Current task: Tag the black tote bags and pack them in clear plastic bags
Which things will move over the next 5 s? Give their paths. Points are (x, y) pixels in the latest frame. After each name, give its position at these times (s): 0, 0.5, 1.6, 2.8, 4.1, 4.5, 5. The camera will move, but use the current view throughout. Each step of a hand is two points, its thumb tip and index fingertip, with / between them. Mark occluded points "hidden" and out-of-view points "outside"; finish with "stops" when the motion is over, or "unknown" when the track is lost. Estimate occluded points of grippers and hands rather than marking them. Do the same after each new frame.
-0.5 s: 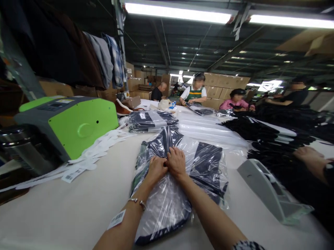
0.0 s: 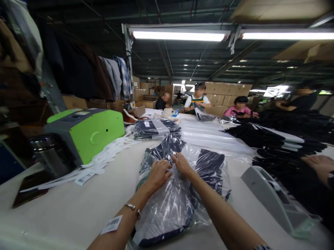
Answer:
black tote bag in clear plastic bag: (183, 179) (181, 176) (178, 177) (158, 183) (153, 182) (145, 186) (149, 179)
left hand: (170, 172)/(172, 168) (163, 160)/(160, 157) (158, 150)/(153, 151) (205, 212)/(205, 201) outside/(205, 240) (194, 221)/(196, 216) (186, 219)/(179, 204)
right hand: (173, 156)/(176, 153) (203, 165)/(207, 160) (212, 156)/(213, 160) (215, 207)/(214, 204) (202, 208)/(200, 205) (200, 227)/(196, 216) (224, 209)/(218, 205)

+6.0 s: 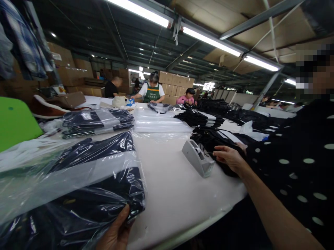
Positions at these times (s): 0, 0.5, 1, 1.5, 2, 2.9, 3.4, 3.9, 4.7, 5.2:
black tote bag in clear plastic bag: (76, 184) (70, 191) (72, 192) (70, 193) (65, 194) (60, 228) (67, 218) (86, 179) (84, 182) (77, 183)
left hand: (127, 206)/(121, 199) (129, 207)/(124, 198) (132, 203)/(129, 203) (130, 204)/(129, 206) (120, 211)/(119, 212) unknown

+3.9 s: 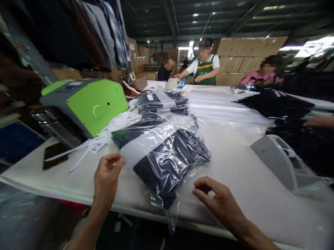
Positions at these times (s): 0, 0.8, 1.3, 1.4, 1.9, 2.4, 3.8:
left hand: (122, 156)/(117, 153) (160, 207)/(160, 205) (161, 194)/(161, 189) (161, 196)/(161, 186) (158, 196)/(159, 190) (168, 195)/(168, 184) (170, 192)/(164, 184)
right hand: (192, 191)/(192, 188) (165, 198)/(156, 192) (167, 189)/(159, 190) (167, 192)/(158, 191) (170, 204)/(156, 202) (176, 197)/(174, 195) (172, 202)/(172, 193)

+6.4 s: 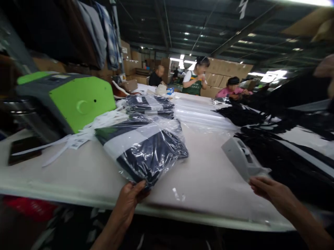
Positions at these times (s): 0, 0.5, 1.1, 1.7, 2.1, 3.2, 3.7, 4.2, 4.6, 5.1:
black tote bag in clear plastic bag: (144, 144) (146, 147) (146, 147) (145, 147) (146, 147) (160, 157) (160, 153) (160, 153) (158, 158) (155, 145)
left hand: (148, 181)/(146, 180) (147, 181)/(149, 179) (145, 181)/(148, 179) (149, 184)/(148, 182) (151, 185)/(151, 182) (136, 178)/(141, 155) unknown

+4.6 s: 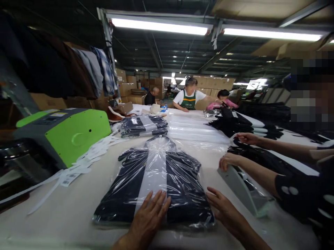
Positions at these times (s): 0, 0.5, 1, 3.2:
black tote bag in clear plastic bag: (156, 182) (151, 168) (177, 155) (134, 125)
left hand: (158, 210)/(171, 200) (146, 185)/(160, 171) (160, 143)/(173, 135) (148, 128)/(148, 127)
right hand: (207, 192)/(204, 189) (208, 170)/(201, 170) (169, 163)/(166, 158) (163, 120)/(162, 127)

